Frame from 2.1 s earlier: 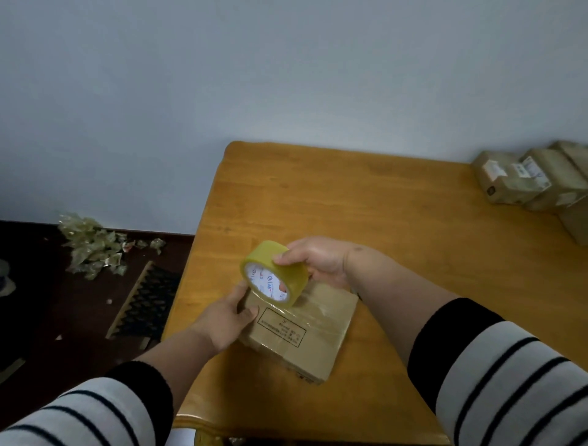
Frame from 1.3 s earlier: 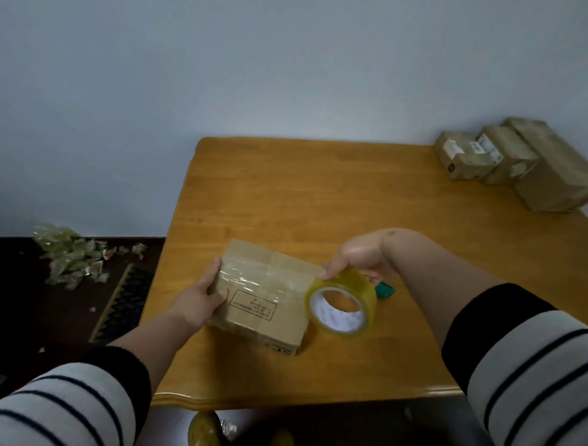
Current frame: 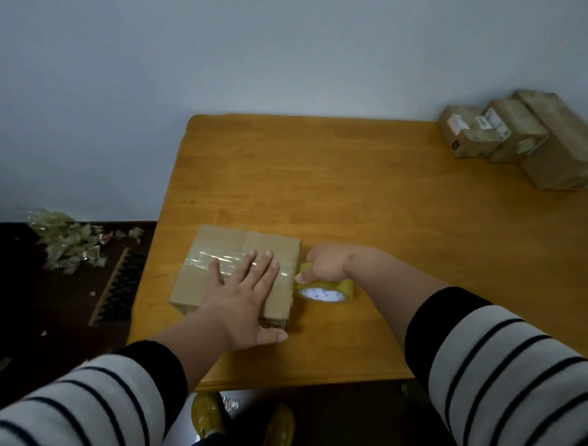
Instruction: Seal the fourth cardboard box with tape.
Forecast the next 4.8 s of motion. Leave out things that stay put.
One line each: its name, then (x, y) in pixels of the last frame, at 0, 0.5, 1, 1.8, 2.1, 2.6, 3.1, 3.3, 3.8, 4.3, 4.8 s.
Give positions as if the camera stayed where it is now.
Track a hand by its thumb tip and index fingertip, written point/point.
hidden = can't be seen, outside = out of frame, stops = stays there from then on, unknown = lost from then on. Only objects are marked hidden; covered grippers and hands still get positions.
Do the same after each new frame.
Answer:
small taped cardboard box with torn white label: (236, 276) (224, 268) (188, 255) (175, 237) (186, 236) (195, 230) (210, 226) (241, 242) (258, 269) stops
roll of yellowish clear packing tape: (324, 284) (315, 268) (173, 186) (255, 196) (276, 218) (270, 224) (264, 220) (264, 195) (222, 231) (256, 237) (271, 241)
left hand: (290, 331)/(274, 258) (290, 299)/(268, 239) (178, 230)/(173, 195) (167, 226)/(143, 187) (175, 225)/(154, 187) (223, 227)/(203, 185) (231, 223)/(205, 168) (223, 210)/(203, 180) (222, 258)/(221, 240) (224, 261)/(202, 227) (227, 262)/(205, 232)
right hand: (293, 276)/(309, 266) (293, 250)/(303, 254) (155, 150)/(186, 176) (205, 173)/(247, 177) (232, 194)/(265, 180) (232, 210)/(262, 212) (258, 204)/(269, 206) (245, 163)/(263, 174) (205, 208)/(232, 222) (234, 216)/(254, 230) (254, 221)/(276, 224)

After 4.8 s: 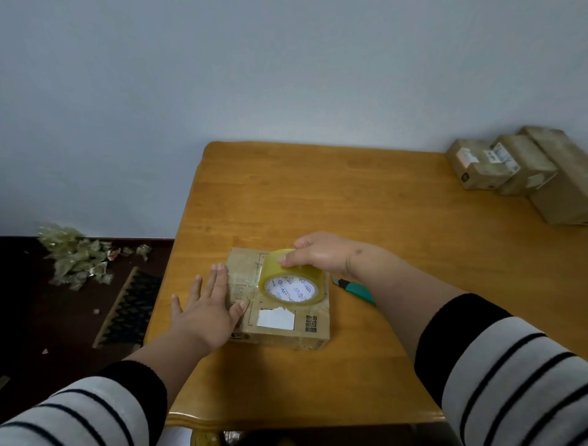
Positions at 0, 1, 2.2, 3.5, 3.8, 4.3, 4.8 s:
small taped cardboard box with torn white label: (278, 303) (287, 313) (276, 304) (296, 261) stops
roll of yellowish clear packing tape: (291, 279) (292, 275) (278, 255) (278, 231) (276, 232) (278, 230) (277, 226)
green and black utility knife: (359, 292) (359, 292) (359, 292) (359, 292) (361, 288) (377, 257) (336, 277)
left hand: (244, 295)/(222, 263) (273, 301)/(274, 277) (279, 286)/(279, 281) (293, 254)/(288, 250) (289, 255)/(284, 249) (294, 251)/(289, 246) (295, 246)/(288, 243)
right hand: (275, 258)/(297, 262) (278, 259)/(289, 257) (307, 257)/(299, 227) (358, 271)/(360, 269) (367, 302)/(366, 290) (354, 263)/(353, 260) (327, 285)/(329, 278)

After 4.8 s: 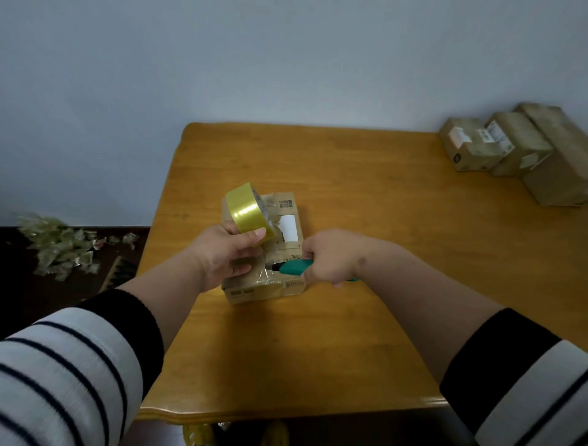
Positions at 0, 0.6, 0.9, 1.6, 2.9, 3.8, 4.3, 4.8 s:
small taped cardboard box with torn white label: (268, 250) (268, 250) (268, 250) (268, 250) (253, 245) (252, 244) (244, 238) (244, 238)
roll of yellowish clear packing tape: (250, 212) (251, 212) (248, 214) (233, 211) (183, 213) (178, 200) (198, 198) (159, 227)
green and black utility knife: (305, 268) (303, 262) (324, 252) (329, 270) hidden hidden hidden hidden
left hand: (268, 234)/(264, 230) (266, 235)/(265, 232) (261, 232)/(263, 227) (246, 224)/(252, 222) (205, 219)/(204, 222) (197, 203)/(195, 210) (214, 208)/(211, 213) (167, 261)/(167, 237)
right hand: (303, 274)/(307, 267) (302, 267)/(305, 263) (318, 257)/(326, 253) (322, 277)/(331, 270) (253, 276)/(285, 220) (276, 228)/(286, 218) (216, 228)/(218, 201) (175, 248)/(174, 216)

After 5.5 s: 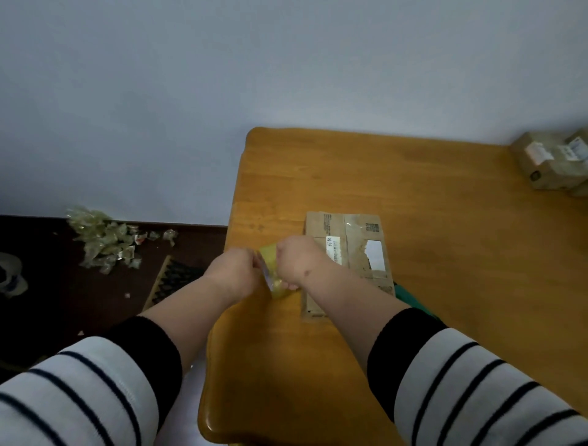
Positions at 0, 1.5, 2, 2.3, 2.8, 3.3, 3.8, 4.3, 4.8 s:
roll of yellowish clear packing tape: (274, 269) (265, 265) (287, 262) (262, 262) (340, 210) (391, 201) (395, 193) (394, 195) (401, 188)
left hand: (255, 266)/(259, 269) (271, 248)/(268, 245) (275, 239)/(270, 236) (244, 229)/(243, 225) (313, 199)/(304, 195) (352, 195)/(357, 192) (363, 178)/(368, 174) (369, 176)/(376, 178) (367, 177)/(366, 178)
right hand: (282, 272)/(277, 268) (291, 249)/(278, 246) (295, 232)/(289, 236) (276, 214)/(279, 223) (324, 199)/(327, 196) (386, 206)/(389, 203) (393, 196)/(396, 191) (411, 182)/(404, 185) (406, 309)/(409, 298)

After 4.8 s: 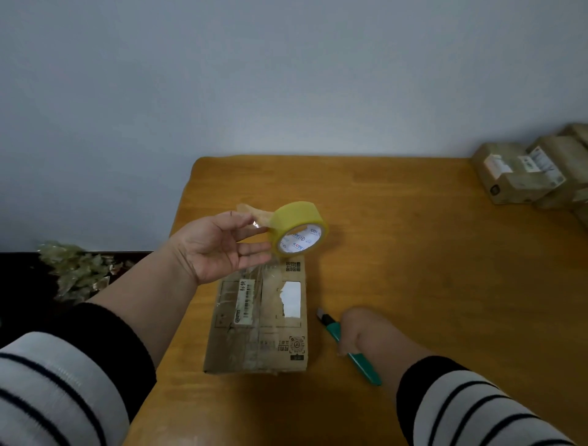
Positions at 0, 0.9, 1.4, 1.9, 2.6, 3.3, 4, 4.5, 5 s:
roll of yellowish clear packing tape: (298, 230) (287, 242) (280, 247) (279, 246) (274, 246) (257, 262) (264, 228) (268, 241) (266, 240)
green and black utility knife: (350, 348) (317, 268) (316, 265) (318, 263) (306, 255) (301, 238) (295, 254) (293, 266) (279, 266)
left hand: (257, 221)/(258, 222) (247, 238)/(247, 238) (245, 242)/(252, 240) (242, 238)/(236, 240) (238, 243)/(236, 242) (250, 224)/(249, 220) (241, 258)/(249, 251) (234, 291)/(235, 284) (234, 304)/(232, 293)
right hand: (342, 352)/(351, 336) (292, 250)/(296, 255) (293, 249)/(299, 258) (295, 249)/(300, 257) (284, 246)/(294, 258) (272, 243)/(280, 225) (274, 254)/(279, 240) (277, 264)/(277, 258) (251, 242)/(267, 244)

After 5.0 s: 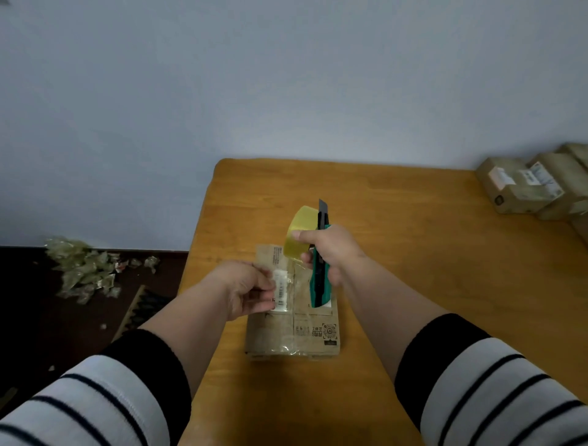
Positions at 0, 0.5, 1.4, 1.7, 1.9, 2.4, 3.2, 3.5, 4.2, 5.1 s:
roll of yellowish clear packing tape: (304, 233) (307, 229) (287, 229) (288, 230) (296, 230) (296, 246) (297, 252) (300, 259) (306, 242) (309, 244)
green and black utility knife: (321, 255) (319, 255) (338, 259) (340, 254) (337, 253) (330, 259) (345, 267) (356, 265) (350, 253) (346, 261)
left hand: (273, 291)/(271, 280) (268, 275)/(269, 271) (269, 243)/(267, 243) (265, 249)/(259, 250) (268, 249)/(260, 249) (270, 254)/(268, 253) (272, 256)/(266, 251) (276, 257)/(266, 249) (279, 241)/(268, 235) (284, 244)/(275, 238)
right hand: (290, 234)/(304, 236) (294, 229)/(310, 228) (315, 249)/(311, 248) (318, 249)/(318, 249) (316, 247)/(312, 251) (312, 252)/(315, 256) (317, 260)/(318, 261) (326, 259)/(326, 260) (322, 246)/(322, 249) (334, 267)/(336, 264)

